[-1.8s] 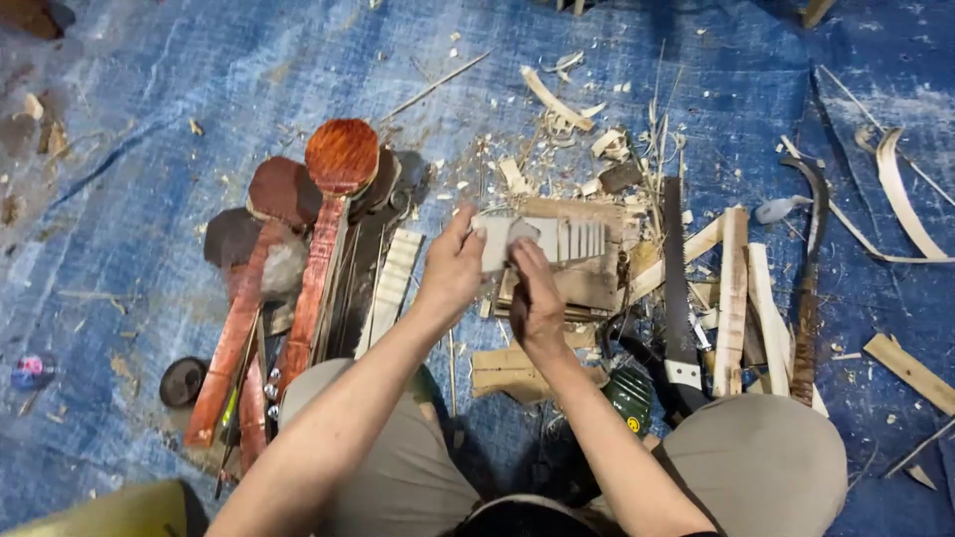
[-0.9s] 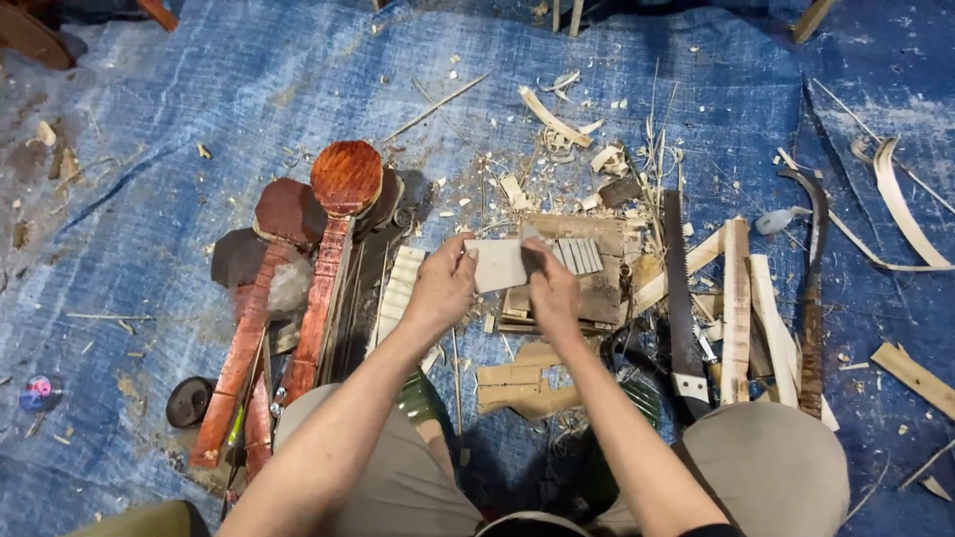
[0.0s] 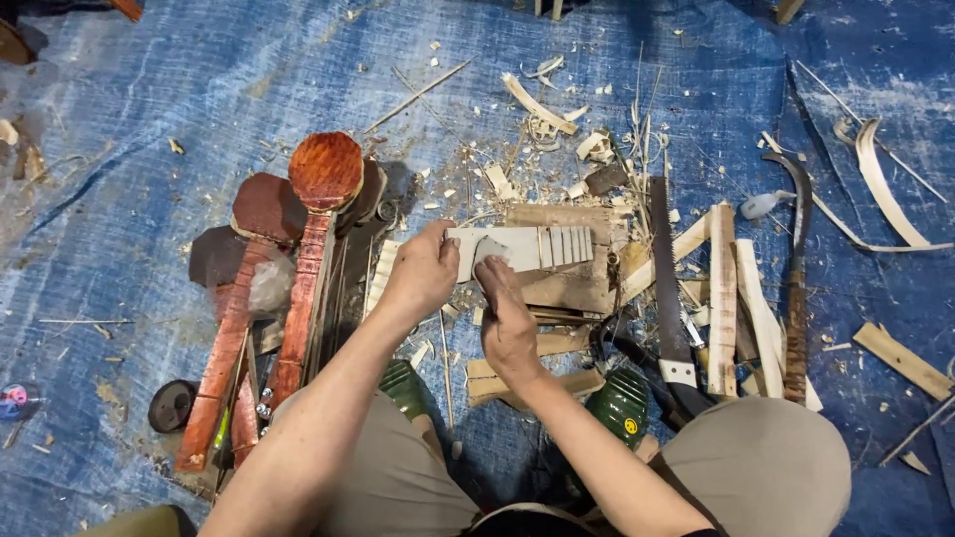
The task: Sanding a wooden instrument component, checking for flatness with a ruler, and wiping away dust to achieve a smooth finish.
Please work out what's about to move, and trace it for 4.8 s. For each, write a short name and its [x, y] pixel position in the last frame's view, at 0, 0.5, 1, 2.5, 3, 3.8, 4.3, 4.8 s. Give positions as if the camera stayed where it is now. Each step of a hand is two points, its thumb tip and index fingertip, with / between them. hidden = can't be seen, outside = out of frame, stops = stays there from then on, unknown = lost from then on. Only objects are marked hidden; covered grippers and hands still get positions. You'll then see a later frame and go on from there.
small piece of sandpaper: [491, 255] [579, 245] [547, 251] [596, 249] [603, 258] [463, 249] [473, 245] [516, 250]
left hand: [450, 241]/[451, 228] [452, 246]/[441, 231] [457, 251]/[446, 231] [451, 254]/[440, 233] [450, 253]/[440, 235] [452, 210]/[449, 226] [455, 221]/[455, 235] [449, 220]/[452, 234]
right hand: [490, 294]/[476, 262] [584, 272]/[571, 235] [547, 282]/[530, 250] [584, 273]/[590, 239] [599, 276]/[592, 252] [471, 270]/[455, 233] [479, 274]/[453, 234] [520, 280]/[506, 247]

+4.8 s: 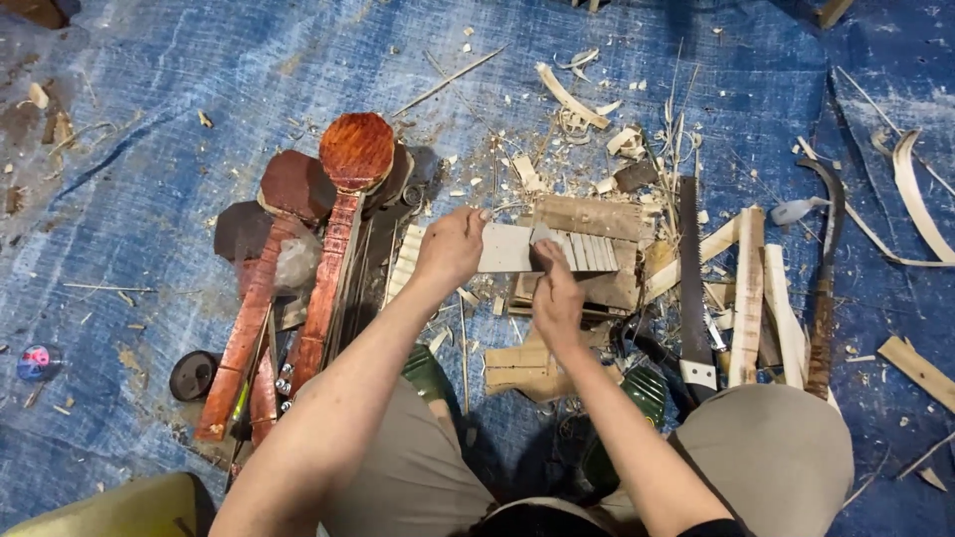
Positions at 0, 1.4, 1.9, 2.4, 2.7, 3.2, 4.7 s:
pale wooden fretboard: [543, 249] [590, 251] [568, 247] [574, 251] [565, 252] [568, 253] [576, 243]
small piece of sandpaper: [543, 243] [573, 243] [569, 240] [552, 244] [568, 247] [561, 252] [645, 231]
left hand: [480, 210]/[481, 225] [547, 192]/[535, 213] [525, 192]/[522, 208] [530, 195]/[530, 201] [529, 201]/[532, 198] [527, 203]/[533, 196] [536, 221]/[543, 183]
right hand: [546, 274]/[533, 240] [564, 283]/[562, 243] [565, 280]/[561, 240] [546, 280]/[539, 241] [562, 287]/[558, 250] [555, 290]/[551, 256] [630, 254]/[640, 218]

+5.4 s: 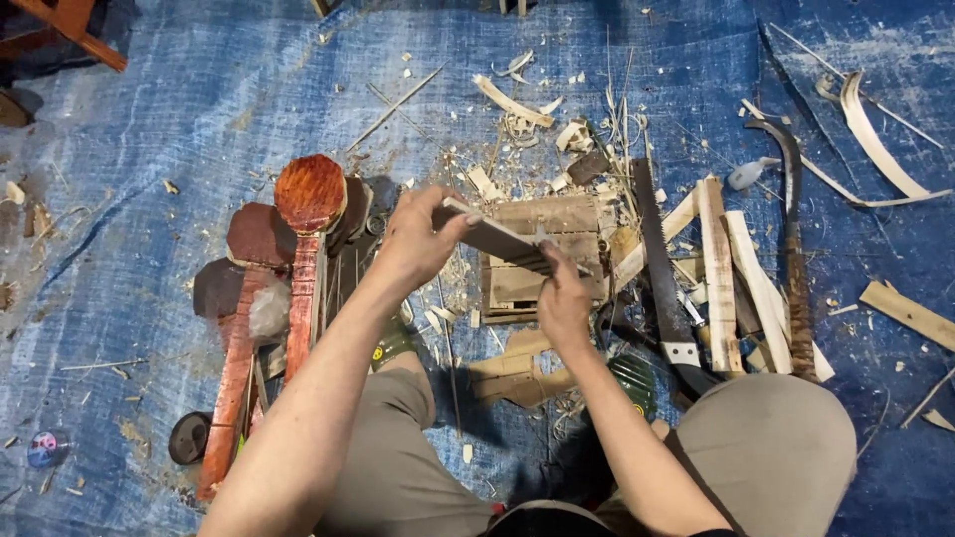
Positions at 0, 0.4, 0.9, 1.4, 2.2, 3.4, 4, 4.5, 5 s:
pale wooden fretboard: [503, 242] [498, 250] [498, 233] [464, 219] stops
small piece of sandpaper: [545, 245] [529, 251] [567, 262] [594, 303] [540, 322] [536, 334] [540, 287] [530, 301] [516, 320]
slatted wooden box: [540, 264] [540, 264] [540, 264] [540, 264] [536, 256] [560, 241] [549, 237] [552, 234] [535, 257]
left hand: [467, 223]/[463, 209] [462, 238]/[478, 197] [444, 209]/[442, 176] [406, 197]/[402, 174] [404, 201]/[401, 176] [401, 199]/[398, 176] [401, 201]/[397, 173] stops
right hand: [552, 279]/[539, 244] [530, 282]/[515, 240] [567, 280]/[567, 253] [612, 281]/[615, 296] [548, 296]/[546, 305] [553, 311]/[581, 316] [552, 278]/[549, 282] [542, 287]/[541, 295] [534, 296]/[537, 310]

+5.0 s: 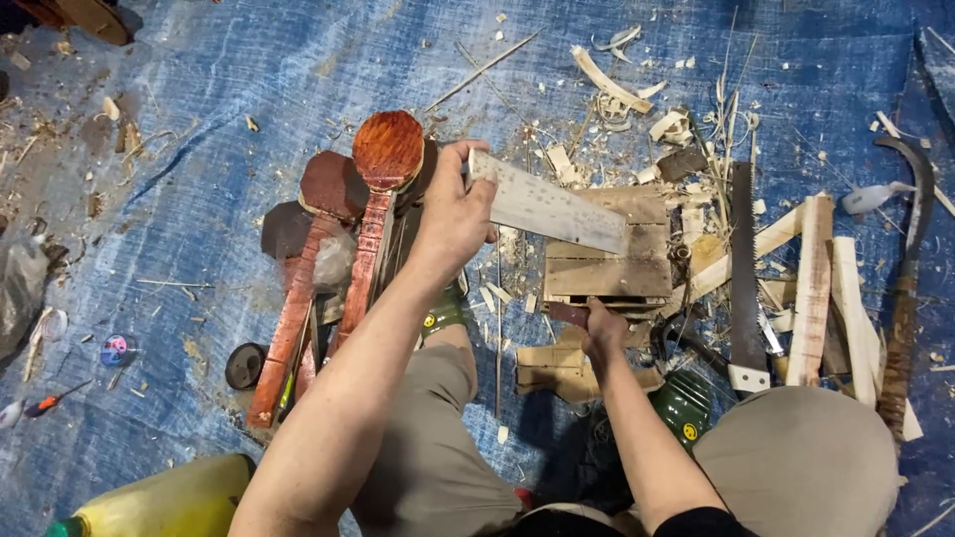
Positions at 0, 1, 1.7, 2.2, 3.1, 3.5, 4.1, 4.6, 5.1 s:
pale wooden fretboard: [548, 209] [564, 221] [555, 210] [619, 176] [733, 187] [750, 191] [740, 181] [744, 163] [714, 173]
small piece of sandpaper: [567, 313] [578, 334] [563, 321] [712, 179] [813, 176] [780, 154] [837, 151] [723, 167] [607, 191]
slatted wooden box: [606, 254] [613, 268] [604, 257] [638, 277] stops
left hand: [486, 176]/[484, 144] [513, 185]/[513, 158] [517, 179]/[500, 160] [556, 150]/[553, 152] [586, 159]/[615, 146] [599, 161]/[633, 150] [582, 153]/[616, 147] [564, 151]/[604, 144] [548, 158]/[581, 151]
right hand: [591, 292]/[591, 307] [600, 319]/[594, 326] [589, 304]/[588, 318] [704, 200]/[722, 164] [824, 188]/[817, 172] [768, 169]/[741, 171] [831, 173]/[817, 150] [713, 201]/[693, 168] [615, 238]/[587, 207]

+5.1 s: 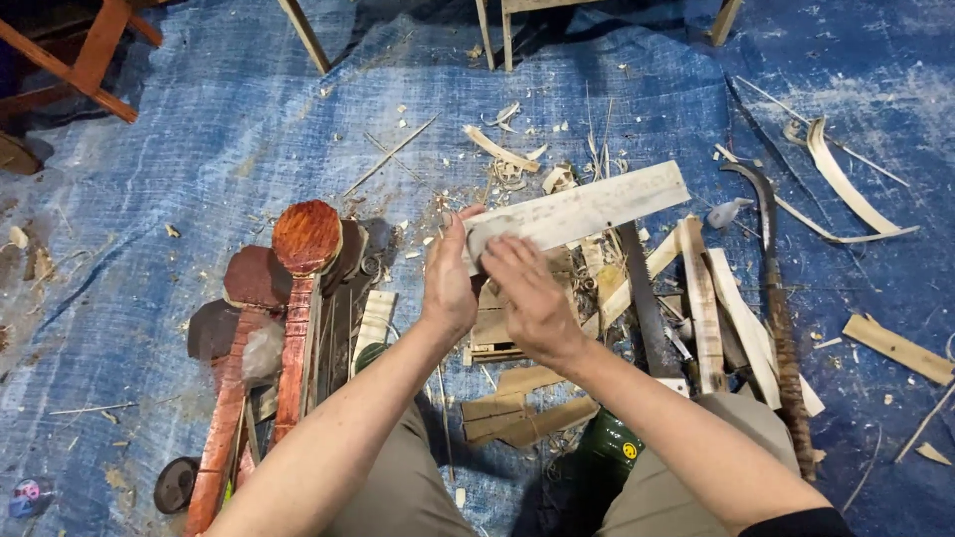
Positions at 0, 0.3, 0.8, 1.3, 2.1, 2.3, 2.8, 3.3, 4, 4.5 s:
pale wooden fretboard: [575, 213] [562, 216] [568, 212] [556, 216] [547, 219] [541, 213] [544, 227] [545, 231] [549, 232] [536, 222]
small piece of sandpaper: [492, 239] [657, 171] [510, 237] [536, 215] [474, 251] [549, 201] [470, 250] [641, 183] [654, 183] [577, 194]
left hand: [439, 218]/[470, 210] [431, 215]/[469, 205] [438, 215]/[476, 204] [428, 218]/[468, 206] [420, 220]/[456, 210] [407, 220]/[444, 206] [430, 225]/[465, 215] [427, 227]/[466, 214] [433, 225]/[471, 213] [409, 223]/[448, 212]
right hand: [507, 276]/[478, 254] [653, 190]/[642, 174] [520, 276]/[492, 267] [536, 243]/[510, 230] [482, 291]/[466, 268] [551, 227]/[530, 218] [481, 290]/[460, 265] [630, 201]/[626, 187] [640, 207]/[635, 191] [583, 222]/[566, 205]

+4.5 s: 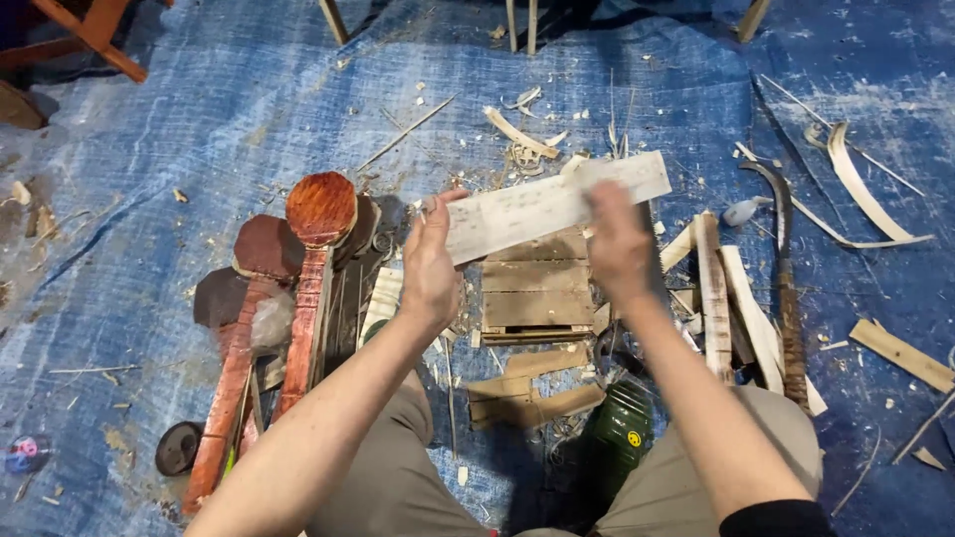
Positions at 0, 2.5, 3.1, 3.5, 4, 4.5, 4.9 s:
pale wooden fretboard: [555, 204] [603, 204] [605, 201] [561, 238] [539, 238] stops
small piece of sandpaper: [594, 179] [678, 178] [648, 187] [630, 209] [633, 173] [556, 221] [525, 235]
left hand: [427, 198]/[465, 190] [158, 504]/[186, 526] [521, 270]/[457, 176] [528, 298]/[509, 227] [513, 286]/[500, 216] [509, 281]/[498, 213] [514, 285]/[505, 219]
right hand: [598, 208]/[582, 190] [697, 182]/[685, 173] [664, 194]/[652, 177] [643, 206]/[643, 203] [639, 199]/[616, 190] [593, 225]/[568, 227] [538, 254]/[522, 241]

